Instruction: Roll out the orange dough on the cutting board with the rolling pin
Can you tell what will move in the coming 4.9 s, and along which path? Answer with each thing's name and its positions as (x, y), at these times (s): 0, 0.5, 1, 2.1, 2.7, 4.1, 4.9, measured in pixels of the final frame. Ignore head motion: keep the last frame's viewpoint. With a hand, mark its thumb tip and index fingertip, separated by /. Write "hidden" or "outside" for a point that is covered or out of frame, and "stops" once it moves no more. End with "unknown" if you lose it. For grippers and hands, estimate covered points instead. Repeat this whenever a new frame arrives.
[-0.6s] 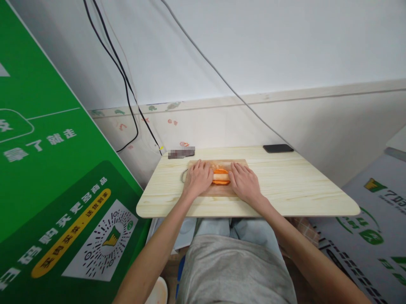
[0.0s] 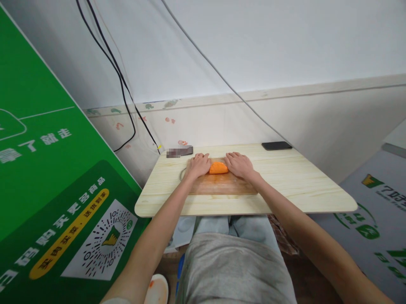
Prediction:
wooden rolling pin: (219, 167) (219, 165) (220, 170) (218, 177) (218, 181) (219, 167) (224, 155)
orange dough: (219, 168) (219, 166) (220, 172) (218, 177) (218, 180) (220, 168) (217, 171)
left hand: (208, 159)/(208, 155) (208, 159)/(209, 156) (210, 161)/(211, 156) (209, 168)/(208, 160) (208, 174)/(204, 163) (213, 163)/(212, 165) (217, 162)/(213, 161)
right hand: (226, 159)/(227, 159) (226, 158)/(227, 159) (229, 163)/(229, 158) (228, 176)/(231, 164) (227, 185)/(230, 168) (227, 158)/(230, 164) (239, 150)/(237, 161)

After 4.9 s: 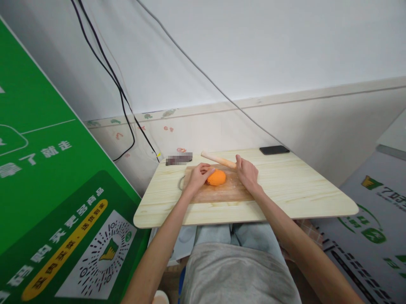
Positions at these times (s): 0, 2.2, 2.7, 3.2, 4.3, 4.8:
wooden rolling pin: (223, 161) (220, 165) (221, 164) (221, 163) (217, 170) (216, 167)
right hand: (237, 156)/(236, 166) (235, 157)/(235, 169) (234, 157)/(235, 169) (235, 157)/(235, 168) (229, 161)/(231, 168) (233, 158)/(234, 167)

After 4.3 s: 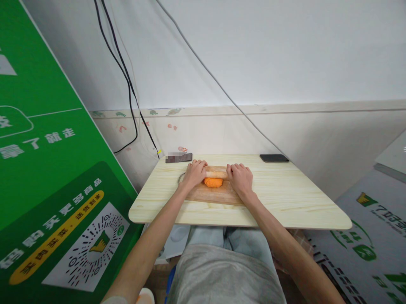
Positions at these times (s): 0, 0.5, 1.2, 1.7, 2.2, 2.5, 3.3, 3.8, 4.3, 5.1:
left hand: (202, 167)/(207, 167) (196, 159)/(200, 159) (213, 177)/(212, 171) (212, 176)/(211, 171) (213, 177)/(211, 170) (206, 170)/(207, 168) (208, 168)/(208, 170) (221, 187)/(216, 170) (217, 186)/(217, 170) (201, 166)/(204, 166)
right hand: (229, 165)/(230, 172) (233, 162)/(233, 171) (236, 160)/(233, 170) (235, 161)/(233, 171) (235, 161)/(232, 171) (235, 161)/(232, 170) (236, 161)/(235, 171) (237, 161)/(234, 170) (237, 160)/(234, 170) (228, 166)/(229, 170)

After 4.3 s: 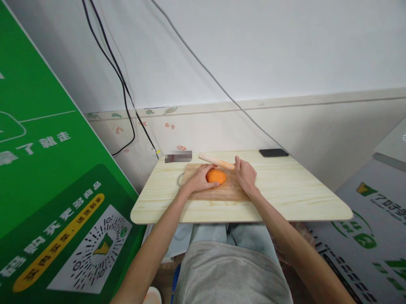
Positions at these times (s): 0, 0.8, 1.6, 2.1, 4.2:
wooden rolling pin: (221, 163) (216, 171) (217, 172) (217, 175) (218, 177)
left hand: (218, 183)/(217, 167) (201, 164)/(204, 163) (205, 165)/(205, 164) (207, 170)/(207, 166) (205, 171)/(206, 168)
right hand: (237, 157)/(234, 166) (228, 162)/(229, 167) (229, 165)/(228, 157) (230, 168)/(229, 162) (231, 172)/(231, 164)

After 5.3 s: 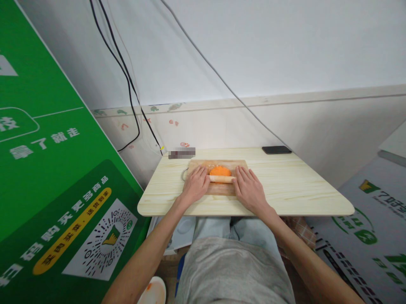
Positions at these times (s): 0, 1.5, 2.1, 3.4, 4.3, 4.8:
wooden rolling pin: (221, 179) (221, 166) (220, 165) (220, 169) (220, 173) (220, 175)
left hand: (207, 175)/(209, 168) (206, 160)/(208, 156) (206, 158)/(207, 155) (206, 160)/(209, 158) (206, 164)/(207, 162) (206, 165)/(208, 165)
right hand: (234, 179)/(235, 167) (231, 158)/(231, 157) (231, 157)/(231, 157) (234, 164)/(234, 158) (232, 174)/(235, 164) (231, 177)/(235, 167)

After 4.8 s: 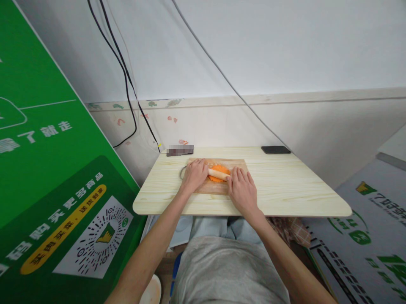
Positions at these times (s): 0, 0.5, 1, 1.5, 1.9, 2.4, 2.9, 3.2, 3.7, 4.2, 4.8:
left hand: (204, 164)/(207, 163) (204, 164)/(208, 161) (206, 161)/(208, 157) (205, 160)/(206, 160) (205, 162)/(205, 159) (204, 165)/(205, 163) (205, 169)/(206, 165) (205, 172)/(206, 166) (205, 173)/(206, 168) (205, 171)/(205, 164) (203, 159)/(203, 157)
right hand: (229, 176)/(233, 166) (230, 176)/(232, 168) (231, 166)/(230, 166) (229, 158)/(229, 160) (229, 158)/(229, 158) (229, 161)/(229, 160) (229, 167)/(229, 164) (230, 170)/(230, 163) (231, 176)/(231, 166) (231, 172)/(231, 163) (228, 158)/(227, 157)

